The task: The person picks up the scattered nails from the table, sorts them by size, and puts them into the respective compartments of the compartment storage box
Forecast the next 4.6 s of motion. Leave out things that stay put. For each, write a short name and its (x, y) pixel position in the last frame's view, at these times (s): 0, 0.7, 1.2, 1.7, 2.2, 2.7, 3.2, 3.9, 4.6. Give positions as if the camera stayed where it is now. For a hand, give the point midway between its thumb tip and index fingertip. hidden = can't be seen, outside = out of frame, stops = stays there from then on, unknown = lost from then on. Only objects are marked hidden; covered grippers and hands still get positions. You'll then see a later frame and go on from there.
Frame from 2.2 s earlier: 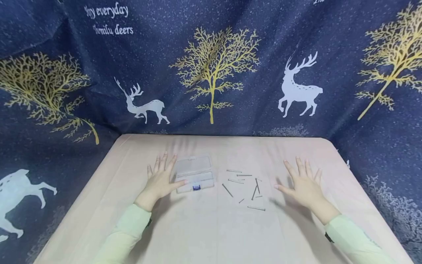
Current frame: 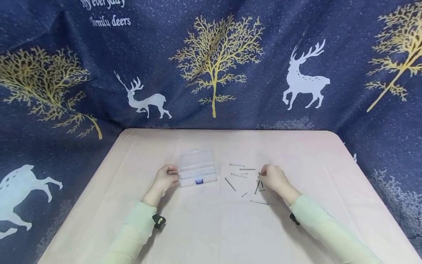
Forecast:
long silver nail: (260, 182) (260, 181) (259, 181) (259, 181) (258, 181) (257, 181) (249, 177) (238, 171) (226, 167)
right hand: (260, 177) (259, 180) (260, 180) (259, 180) (260, 180) (259, 180) (253, 175) (236, 169) (224, 167)

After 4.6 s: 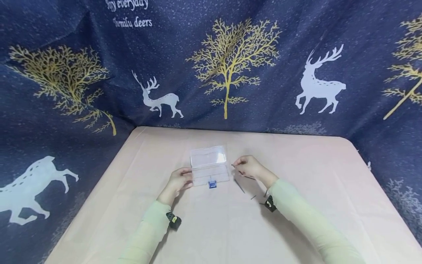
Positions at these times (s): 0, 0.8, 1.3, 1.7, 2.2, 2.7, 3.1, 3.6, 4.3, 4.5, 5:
long silver nail: (237, 169) (225, 164) (220, 167) stops
right hand: (235, 168) (225, 164) (221, 165) (220, 163) (222, 162) (233, 163) (239, 167) (246, 178) (249, 181) (248, 180) (247, 177)

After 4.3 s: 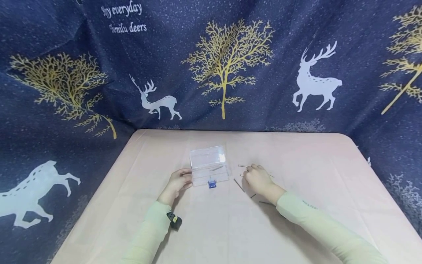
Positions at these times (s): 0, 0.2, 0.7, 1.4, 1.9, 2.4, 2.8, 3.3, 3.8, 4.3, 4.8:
long silver nail: (247, 177) (247, 177) (246, 176) (245, 171) (243, 167) (238, 166) (233, 164) (225, 165) (219, 165) (214, 166) (213, 167)
right hand: (247, 179) (247, 179) (246, 176) (244, 170) (244, 167) (239, 165) (235, 164) (228, 165) (221, 163) (213, 165) (214, 165)

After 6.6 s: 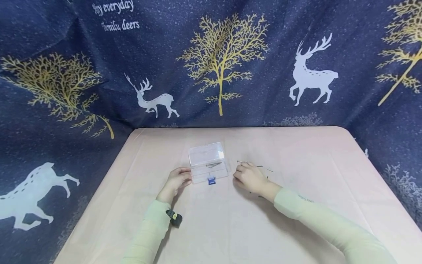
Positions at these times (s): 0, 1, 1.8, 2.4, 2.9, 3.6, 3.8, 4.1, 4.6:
long silver nail: (239, 180) (238, 179) (239, 177) (234, 168) (230, 167) (221, 162) (218, 162) (214, 162) (212, 164)
right hand: (235, 179) (239, 180) (240, 178) (236, 171) (232, 168) (224, 162) (219, 162) (215, 161) (214, 162)

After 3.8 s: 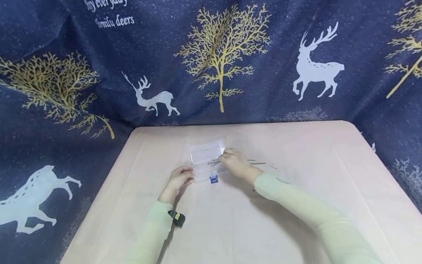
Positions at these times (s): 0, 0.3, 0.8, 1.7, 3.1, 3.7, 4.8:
long silver nail: (249, 160) (249, 160) (249, 160) hidden (245, 159) (244, 158) (235, 155)
right hand: (220, 160) (217, 160) (216, 160) (233, 159) (247, 161) (247, 160) (235, 156)

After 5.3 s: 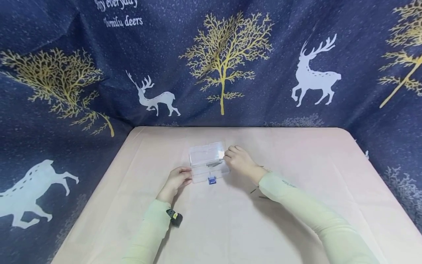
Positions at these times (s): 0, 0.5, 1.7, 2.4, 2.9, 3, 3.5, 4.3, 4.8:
long silver nail: (224, 159) (216, 161) (214, 164) stops
right hand: (226, 158) (217, 160) (217, 166) (233, 167) (246, 173) (249, 175) (262, 187) (272, 202) (274, 201)

